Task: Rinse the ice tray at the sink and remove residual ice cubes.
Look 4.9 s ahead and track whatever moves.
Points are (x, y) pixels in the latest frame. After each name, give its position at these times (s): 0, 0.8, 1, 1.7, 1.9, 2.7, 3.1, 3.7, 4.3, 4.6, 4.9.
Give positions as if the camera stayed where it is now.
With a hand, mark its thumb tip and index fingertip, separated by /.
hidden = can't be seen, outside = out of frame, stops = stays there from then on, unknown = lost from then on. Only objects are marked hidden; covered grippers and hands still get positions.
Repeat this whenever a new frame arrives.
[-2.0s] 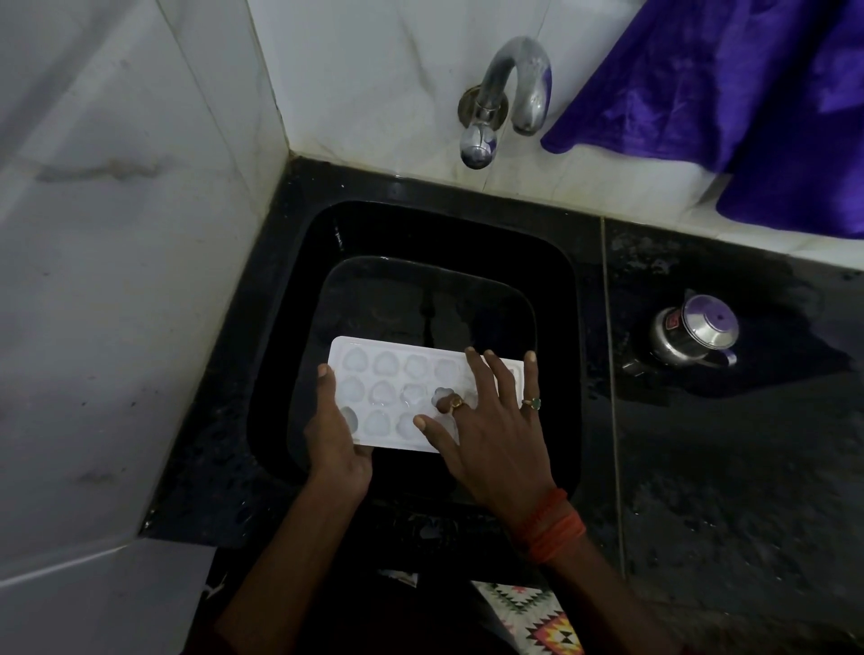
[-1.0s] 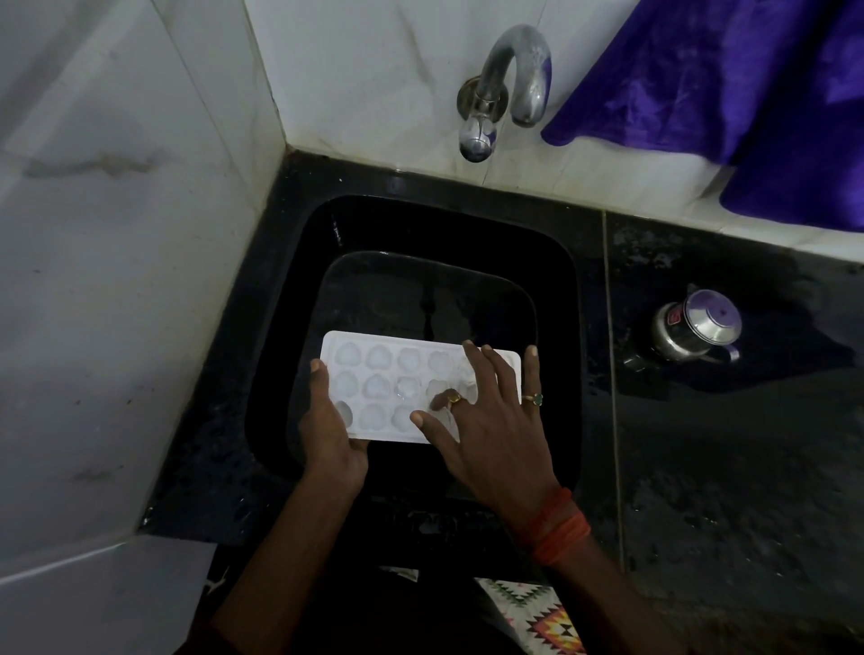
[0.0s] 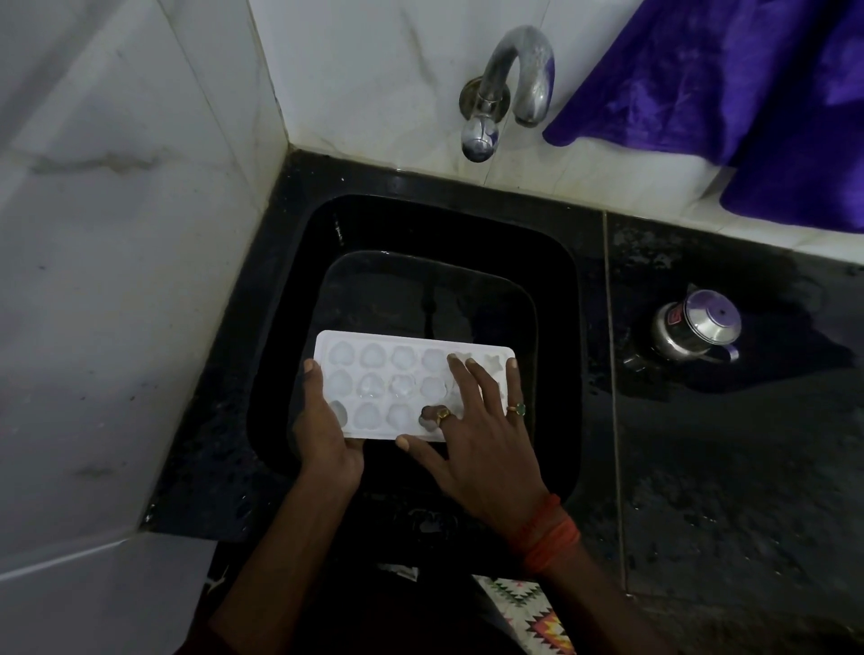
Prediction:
right hand: (400, 432)/(428, 418) (394, 452)/(426, 421) (399, 449)/(429, 423) (405, 446)/(433, 424) (406, 446)/(429, 421) (406, 445)/(434, 426) (407, 438)/(431, 422) stops

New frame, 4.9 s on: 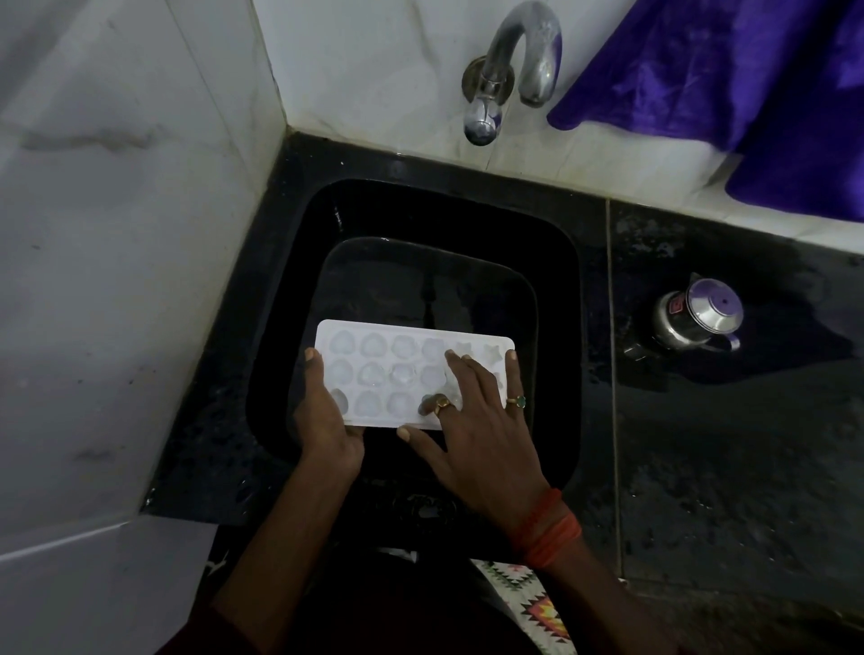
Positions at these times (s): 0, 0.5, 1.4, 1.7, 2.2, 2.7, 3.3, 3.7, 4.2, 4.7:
right hand: (401, 425)/(428, 405) (379, 438)/(402, 408) (373, 440)/(399, 412) (373, 438)/(396, 407) (375, 433)/(401, 403) (377, 426)/(401, 397) (376, 422)/(403, 395) (375, 420)/(403, 396) (378, 412)/(404, 392) (379, 414)/(404, 396)

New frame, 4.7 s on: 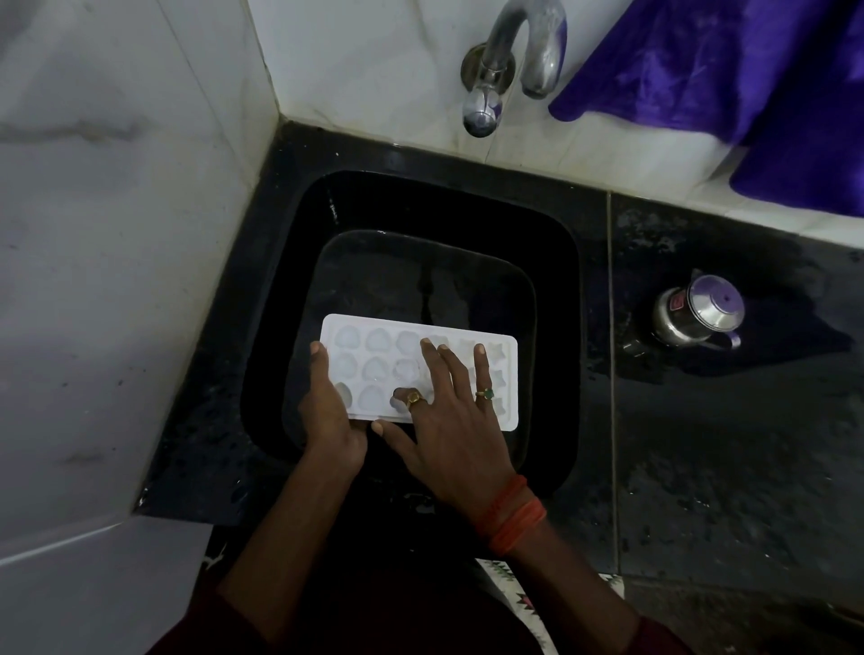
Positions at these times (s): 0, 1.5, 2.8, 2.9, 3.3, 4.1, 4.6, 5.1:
right hand: (376, 415)/(401, 395) (374, 420)/(403, 395) (377, 396)/(404, 372) (377, 396)/(406, 372) (381, 394)/(408, 373) (379, 385)/(407, 369) (380, 389)/(408, 369) (388, 389)/(415, 373)

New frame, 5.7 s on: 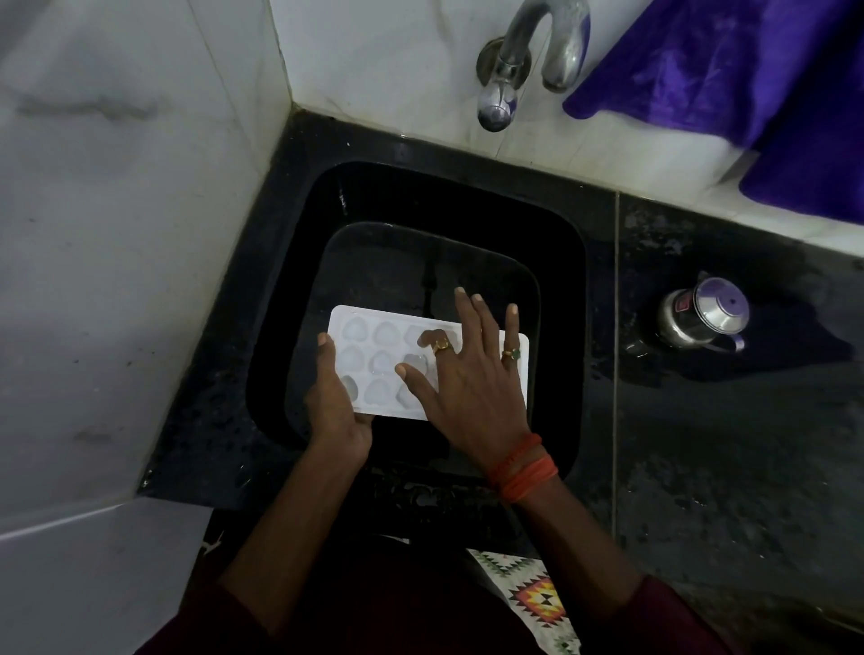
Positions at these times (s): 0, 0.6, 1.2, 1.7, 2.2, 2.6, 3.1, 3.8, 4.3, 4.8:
left hand: (328, 333)/(366, 341) (330, 334)/(365, 342) (332, 334)/(368, 345) (327, 332)/(357, 341) (327, 329)/(366, 342) (329, 328)/(366, 340) (335, 331)/(370, 342) (341, 333)/(378, 345) (342, 333)/(379, 348) (343, 336)/(384, 350)
right hand: (402, 359)/(429, 340) (391, 349)/(417, 335) (394, 347)/(418, 336) (393, 344)/(415, 334) (394, 352)/(421, 334) (392, 354)/(416, 332) (392, 350)/(418, 332) (372, 346)/(404, 337) (362, 354)/(398, 338) (368, 345)/(405, 337)

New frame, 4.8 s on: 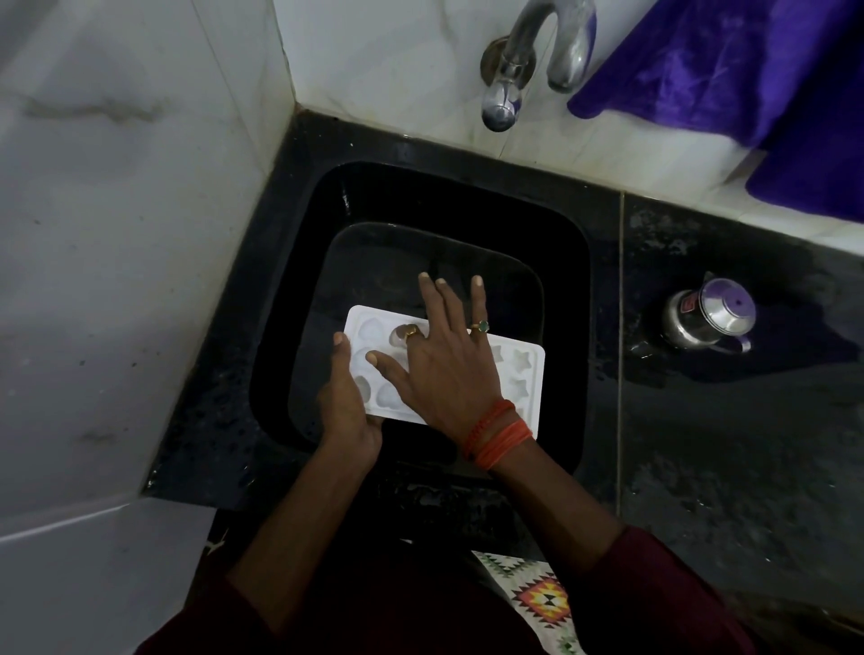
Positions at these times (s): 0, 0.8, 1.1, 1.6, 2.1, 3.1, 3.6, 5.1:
left hand: (347, 337)/(388, 350) (344, 333)/(376, 347) (336, 333)/(377, 346) (340, 334)/(372, 347) (336, 331)/(374, 343) (332, 335)/(372, 345) stops
right hand: (372, 346)/(408, 338) (362, 347)/(401, 337) (357, 355)/(399, 334) (358, 352)/(398, 341) (360, 369)/(396, 358) (349, 375)/(389, 367) (348, 381)/(390, 375) (355, 398)/(390, 381)

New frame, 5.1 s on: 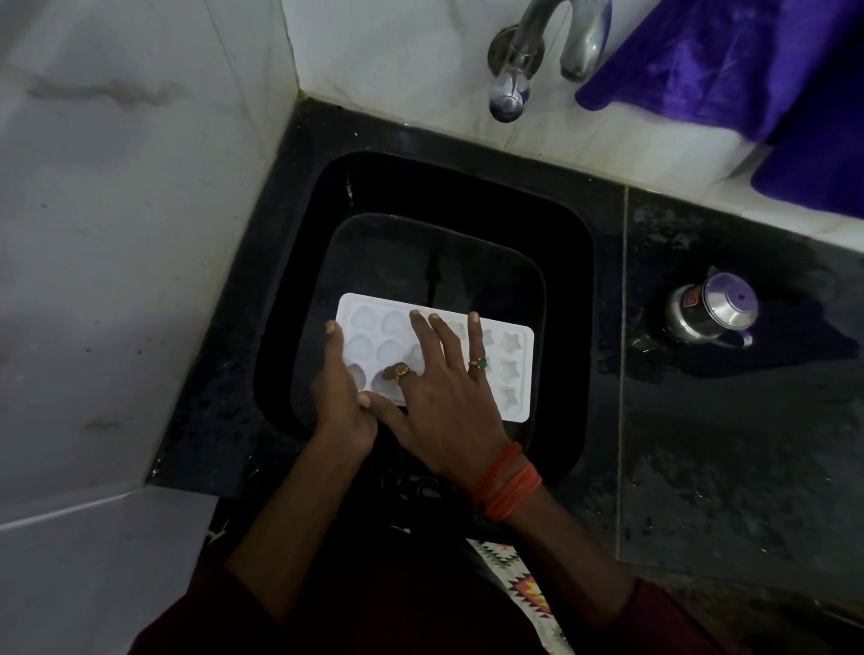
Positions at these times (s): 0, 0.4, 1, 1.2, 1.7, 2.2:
left hand: (337, 324)/(371, 335) (338, 322)/(375, 335) (340, 327)/(373, 336) (337, 325)/(368, 335) (338, 324)/(381, 324) (343, 330)/(396, 329)
right hand: (362, 387)/(396, 372) (357, 391)/(388, 378) (356, 392)/(393, 381) (356, 387)/(392, 380) (355, 395)/(399, 376) (345, 391)/(379, 378)

